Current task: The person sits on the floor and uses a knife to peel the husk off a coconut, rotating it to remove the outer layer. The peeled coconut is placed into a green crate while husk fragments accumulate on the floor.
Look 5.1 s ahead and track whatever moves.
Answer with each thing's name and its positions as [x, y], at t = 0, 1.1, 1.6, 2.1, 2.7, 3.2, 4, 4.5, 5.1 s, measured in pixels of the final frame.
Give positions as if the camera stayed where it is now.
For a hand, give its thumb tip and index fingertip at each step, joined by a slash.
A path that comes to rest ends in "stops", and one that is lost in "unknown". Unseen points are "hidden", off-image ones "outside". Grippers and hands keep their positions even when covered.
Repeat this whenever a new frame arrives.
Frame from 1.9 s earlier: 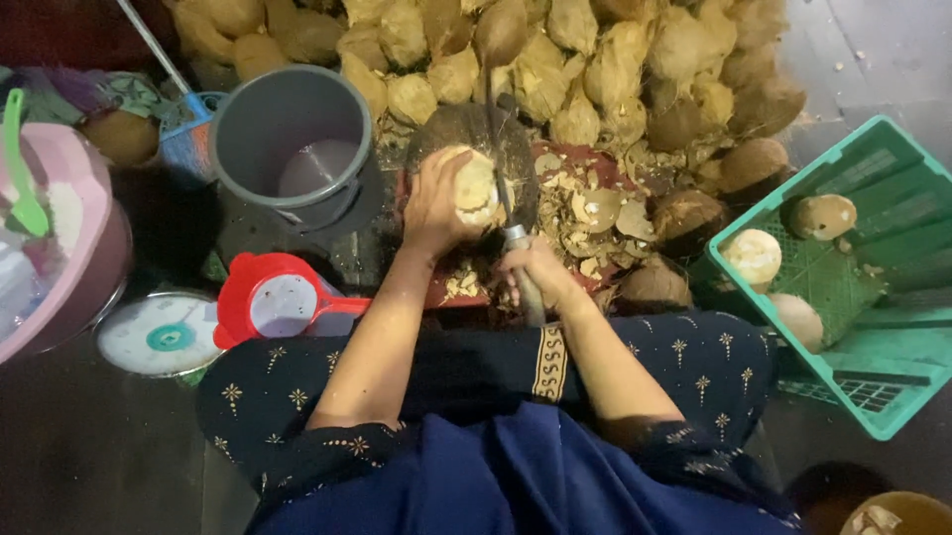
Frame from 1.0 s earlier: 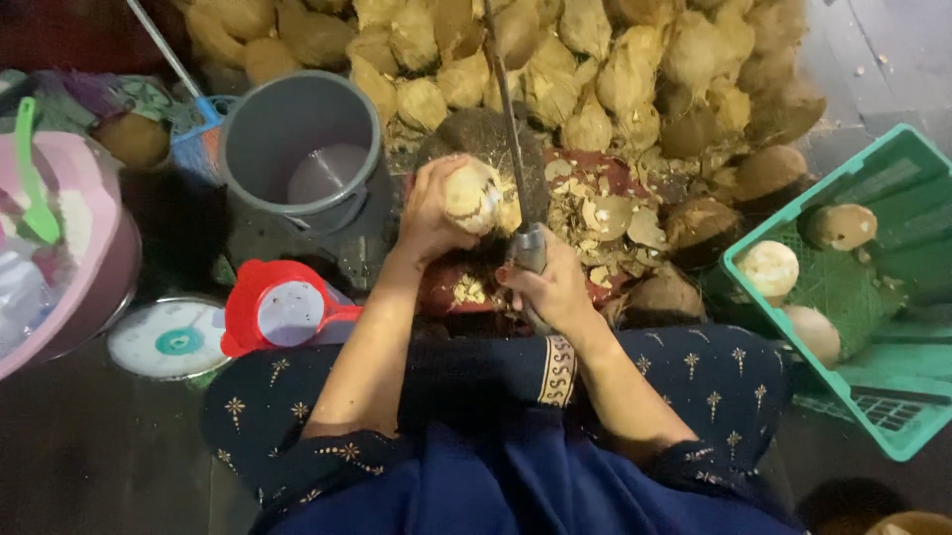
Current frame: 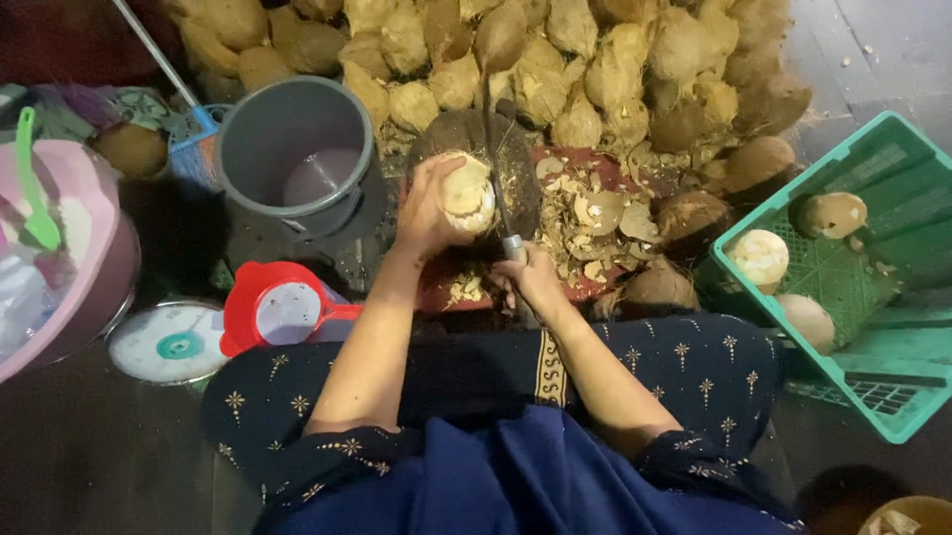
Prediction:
pale partly peeled coconut: [463, 195] [439, 194] [445, 199] [446, 203] [442, 192] [452, 193] [456, 200] [448, 178] [448, 195]
large curved knife: [501, 208] [489, 203] [476, 184] [471, 185] [484, 215] [503, 210] [477, 170] [529, 192] [478, 186]
left hand: [472, 240]/[460, 165] [456, 232]/[414, 161] [469, 232]/[427, 165] [466, 241]/[435, 168] [467, 223]/[415, 162] [471, 235]/[438, 156] [490, 236]/[447, 170] [489, 203]/[412, 168] [484, 225]/[446, 171]
right hand: [497, 267]/[502, 265] [486, 256]/[488, 262] [477, 277]/[487, 265] [475, 283]/[481, 274] [480, 271]/[481, 274] [501, 266]/[507, 261] [485, 275]/[496, 262] [510, 251]/[519, 243] [479, 266]/[495, 249]

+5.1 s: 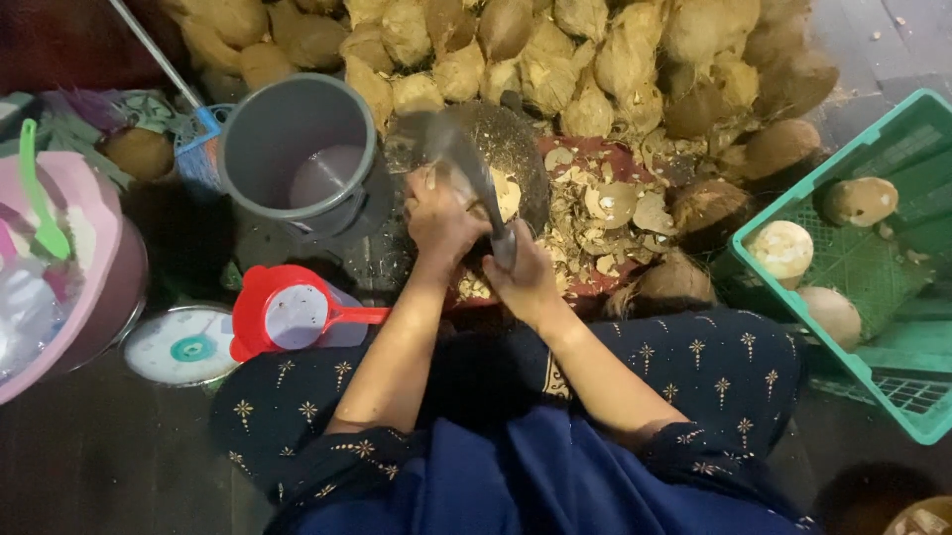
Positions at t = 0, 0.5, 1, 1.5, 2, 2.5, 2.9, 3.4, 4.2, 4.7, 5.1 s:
pale partly peeled coconut: [449, 190] [449, 181] [456, 189] [452, 196] [456, 190] [467, 183] [471, 182] [432, 185] [480, 184] stops
large curved knife: [479, 181] [469, 170] [488, 175] [481, 178] [479, 164] [503, 181] [530, 194] [483, 220] [551, 189] [523, 144] [515, 206]
left hand: [487, 220]/[447, 166] [490, 223]/[441, 156] [491, 231]/[448, 164] [478, 232]/[456, 156] [509, 232]/[461, 158] [491, 229]/[470, 157] [488, 223]/[466, 152] [457, 223]/[404, 161] [507, 222]/[463, 162] [497, 224]/[463, 161] [499, 225]/[467, 158]
right hand: [482, 263]/[499, 246] [479, 271]/[493, 248] [475, 270]/[496, 249] [490, 277]/[505, 261] [486, 281]/[502, 259] [488, 273]/[502, 251] [507, 256]/[515, 252] [475, 286]/[479, 279] [515, 250]/[530, 243] [503, 261]/[519, 241] [506, 263]/[510, 256]

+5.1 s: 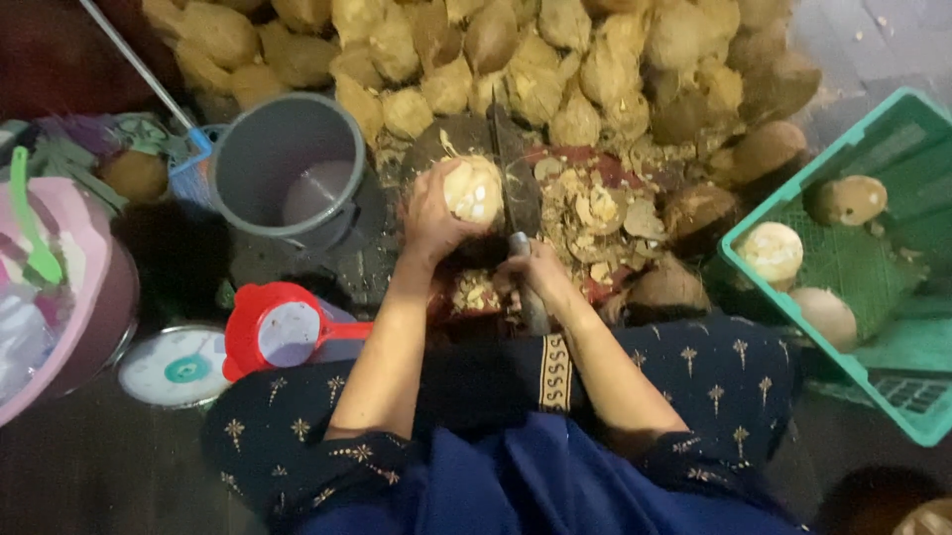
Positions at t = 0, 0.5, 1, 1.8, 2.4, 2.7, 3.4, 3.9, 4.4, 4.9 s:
pale partly peeled coconut: [467, 193] [475, 192] [469, 188] [467, 199] [441, 207] [449, 198] [473, 197] stops
large curved knife: [507, 208] [514, 224] [518, 204] [509, 208] [487, 222] [493, 220] [527, 196] [507, 210] [496, 215] [507, 219]
left hand: [492, 228]/[458, 163] [484, 220]/[472, 172] [498, 228]/[455, 164] [484, 230]/[458, 171] [467, 241]/[421, 184] [485, 228]/[440, 164] [489, 236]/[462, 170] [470, 241]/[462, 167] [473, 242]/[443, 172] [485, 243]/[456, 167]
right hand: [500, 265]/[504, 257] [503, 268]/[504, 252] [500, 263]/[511, 250] [495, 276]/[504, 262] [497, 288]/[497, 267] [491, 278]/[495, 266] [523, 272]/[524, 264] [503, 268]/[506, 268] [491, 268]/[495, 273] [503, 271]/[506, 261]

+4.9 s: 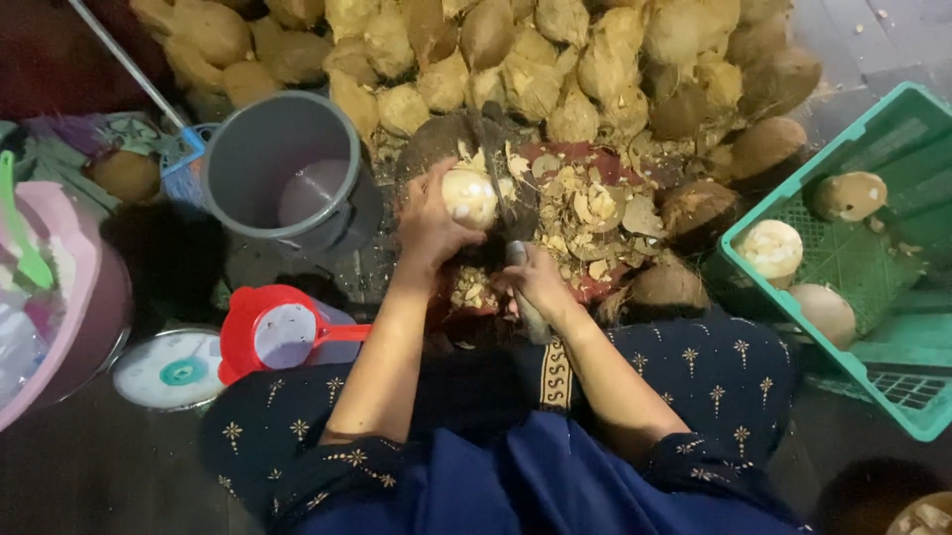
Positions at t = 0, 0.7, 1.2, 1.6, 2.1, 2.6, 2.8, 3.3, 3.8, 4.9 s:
large curved knife: [506, 217] [498, 192] [483, 209] [484, 173] [518, 209] [506, 215] [502, 180] [511, 213] [477, 170] [539, 200]
left hand: [484, 241]/[454, 164] [482, 240]/[433, 170] [492, 247]/[478, 227] [479, 234]/[455, 169] [481, 244]/[425, 185] [480, 240]/[438, 176] [485, 247]/[445, 173] [471, 255]/[456, 165] [505, 230]/[444, 160] [488, 228]/[440, 170]
right hand: [502, 270]/[505, 260] [491, 275]/[500, 263] [476, 279]/[496, 259] [486, 285]/[503, 273] [503, 263]/[511, 255] [489, 261]/[493, 268] [483, 260]/[497, 258] [492, 250]/[502, 258] [494, 268]/[507, 251] [487, 265]/[507, 272]

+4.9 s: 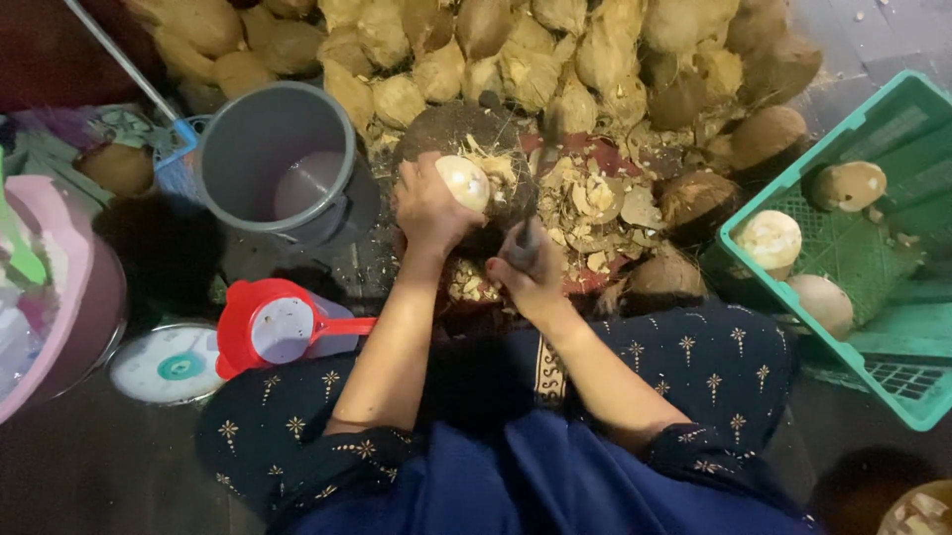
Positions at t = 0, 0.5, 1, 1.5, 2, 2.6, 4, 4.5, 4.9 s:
pale partly peeled coconut: [458, 186] [449, 187] [448, 186] [438, 185] [446, 194] [452, 187] [461, 210] [444, 200] [443, 203]
large curved knife: [537, 190] [482, 216] [483, 205] [451, 162] [484, 188] [504, 157] [519, 180] [508, 210] [487, 183]
left hand: [485, 219]/[435, 160] [474, 233]/[440, 163] [470, 226]/[434, 165] [464, 224]/[426, 156] [451, 232]/[446, 159] [472, 220]/[451, 157] [477, 243]/[459, 183] [478, 227]/[429, 171] [472, 247]/[433, 173]
right hand: [484, 256]/[505, 263] [475, 283]/[481, 266] [484, 279]/[488, 270] [464, 278]/[475, 259] [490, 278]/[494, 257] [488, 274]/[504, 255] [491, 300]/[506, 271] [498, 274]/[501, 268] [481, 285]/[491, 270]

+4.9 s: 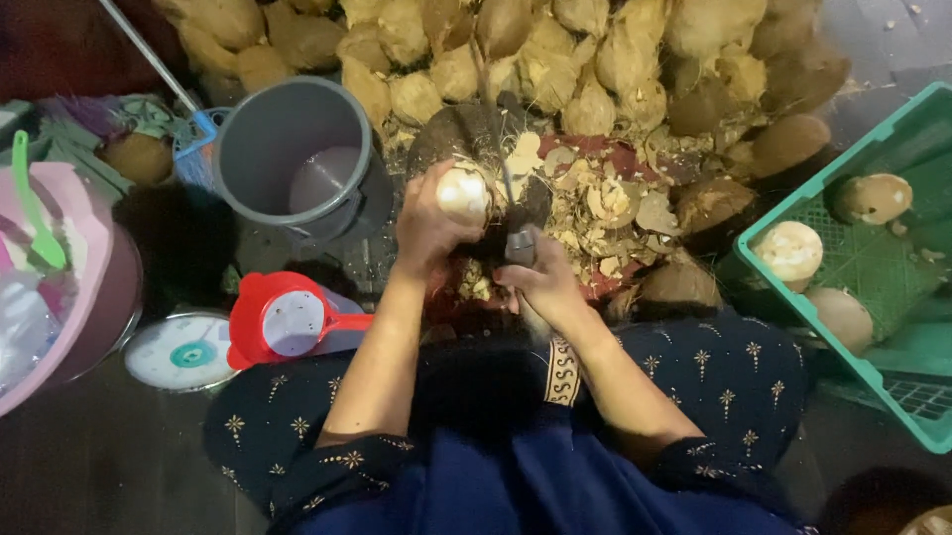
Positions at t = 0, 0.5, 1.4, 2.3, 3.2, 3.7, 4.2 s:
pale partly peeled coconut: [460, 195] [466, 190] [455, 191] [457, 180] [458, 169] stops
large curved knife: [506, 175] [515, 169] [503, 205] [538, 214] outside outside outside
left hand: [487, 240]/[451, 164] [485, 237]/[467, 162] [477, 229]/[444, 160] [492, 216]/[437, 155] [485, 198]/[438, 143] stops
right hand: [496, 278]/[506, 263] [496, 271]/[510, 254] [496, 257]/[502, 262] [495, 232]/[519, 243] outside outside outside

